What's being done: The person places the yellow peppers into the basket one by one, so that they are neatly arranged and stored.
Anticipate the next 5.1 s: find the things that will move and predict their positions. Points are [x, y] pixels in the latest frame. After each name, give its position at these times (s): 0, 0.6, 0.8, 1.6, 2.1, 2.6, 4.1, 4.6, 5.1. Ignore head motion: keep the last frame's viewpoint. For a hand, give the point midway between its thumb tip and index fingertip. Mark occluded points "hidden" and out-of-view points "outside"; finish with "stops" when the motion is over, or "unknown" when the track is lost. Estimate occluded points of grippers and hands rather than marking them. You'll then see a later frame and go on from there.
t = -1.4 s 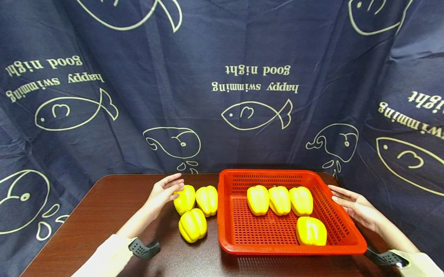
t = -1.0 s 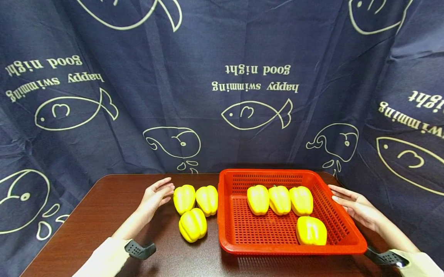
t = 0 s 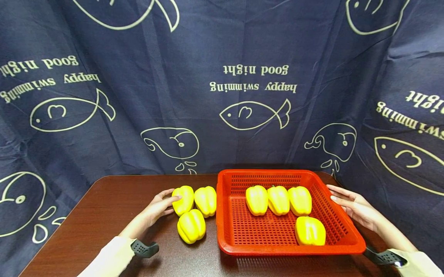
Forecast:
yellow bell pepper: [183, 200] [183, 200] [183, 200] [181, 201] [176, 200] [173, 196] [201, 186] [220, 189] [242, 192]
left hand: [177, 195] [180, 198] [179, 198] [177, 198] [171, 198] [167, 194] [194, 183] [214, 184] [236, 185]

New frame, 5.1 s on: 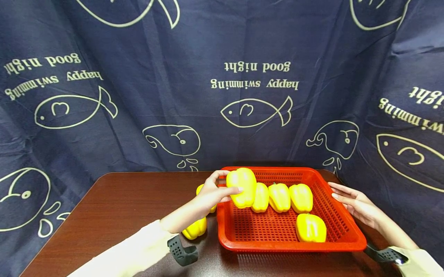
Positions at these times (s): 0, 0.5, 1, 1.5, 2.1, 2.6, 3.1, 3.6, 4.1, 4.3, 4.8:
yellow bell pepper: [242, 188] [261, 192] [274, 195] [283, 204] [286, 213] [286, 221] [286, 225] stops
left hand: [237, 182] [256, 186] [270, 188] [279, 196] [283, 206] [283, 216] [285, 221] [286, 221] [283, 221] [279, 216] [269, 201]

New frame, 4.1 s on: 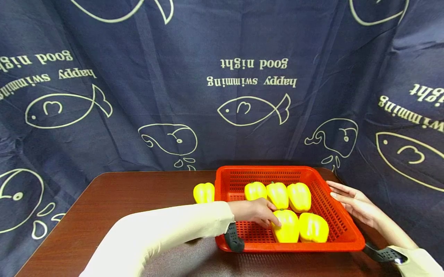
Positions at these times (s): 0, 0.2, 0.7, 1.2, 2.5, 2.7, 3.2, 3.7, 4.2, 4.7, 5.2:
left hand: [281, 221] [277, 216] [266, 201] [248, 183] [190, 193] [183, 199] [181, 211] [186, 216] [185, 217] [182, 220] [183, 221]

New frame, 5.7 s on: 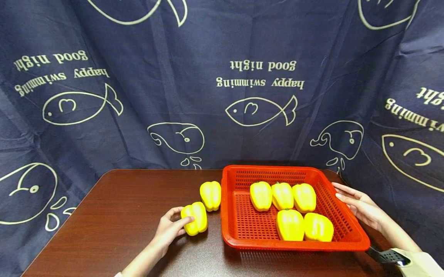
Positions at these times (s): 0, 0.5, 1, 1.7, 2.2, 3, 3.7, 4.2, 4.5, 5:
yellow bell pepper: [194, 219] [196, 210] [202, 205] [221, 198] [242, 197] [257, 202] [262, 210] [263, 217] [264, 220] [265, 221]
left hand: [189, 215] [190, 207] [197, 201] [217, 193] [239, 192] [255, 197] [260, 205] [264, 215] [265, 219] [265, 220]

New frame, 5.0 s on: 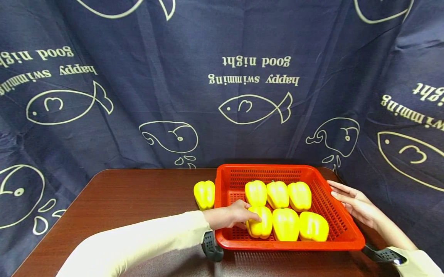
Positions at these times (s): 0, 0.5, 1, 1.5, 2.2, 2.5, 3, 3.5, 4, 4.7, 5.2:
left hand: [260, 220] [255, 215] [253, 207] [246, 194] [222, 179] [210, 180] [200, 182] [198, 185] [199, 188] [201, 190] [201, 192]

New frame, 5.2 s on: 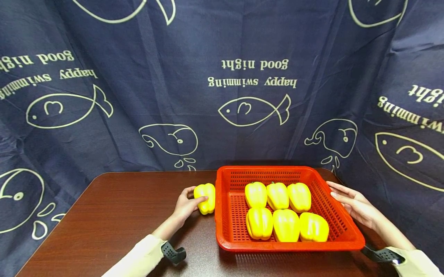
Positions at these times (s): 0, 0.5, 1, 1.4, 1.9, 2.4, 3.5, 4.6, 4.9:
yellow bell pepper: [205, 199] [205, 200] [202, 198] [197, 190] [199, 186] [209, 179] [226, 180] [260, 180] [270, 184]
left hand: [202, 194] [201, 196] [197, 193] [192, 185] [194, 180] [202, 174] [220, 174] [256, 174] [266, 176]

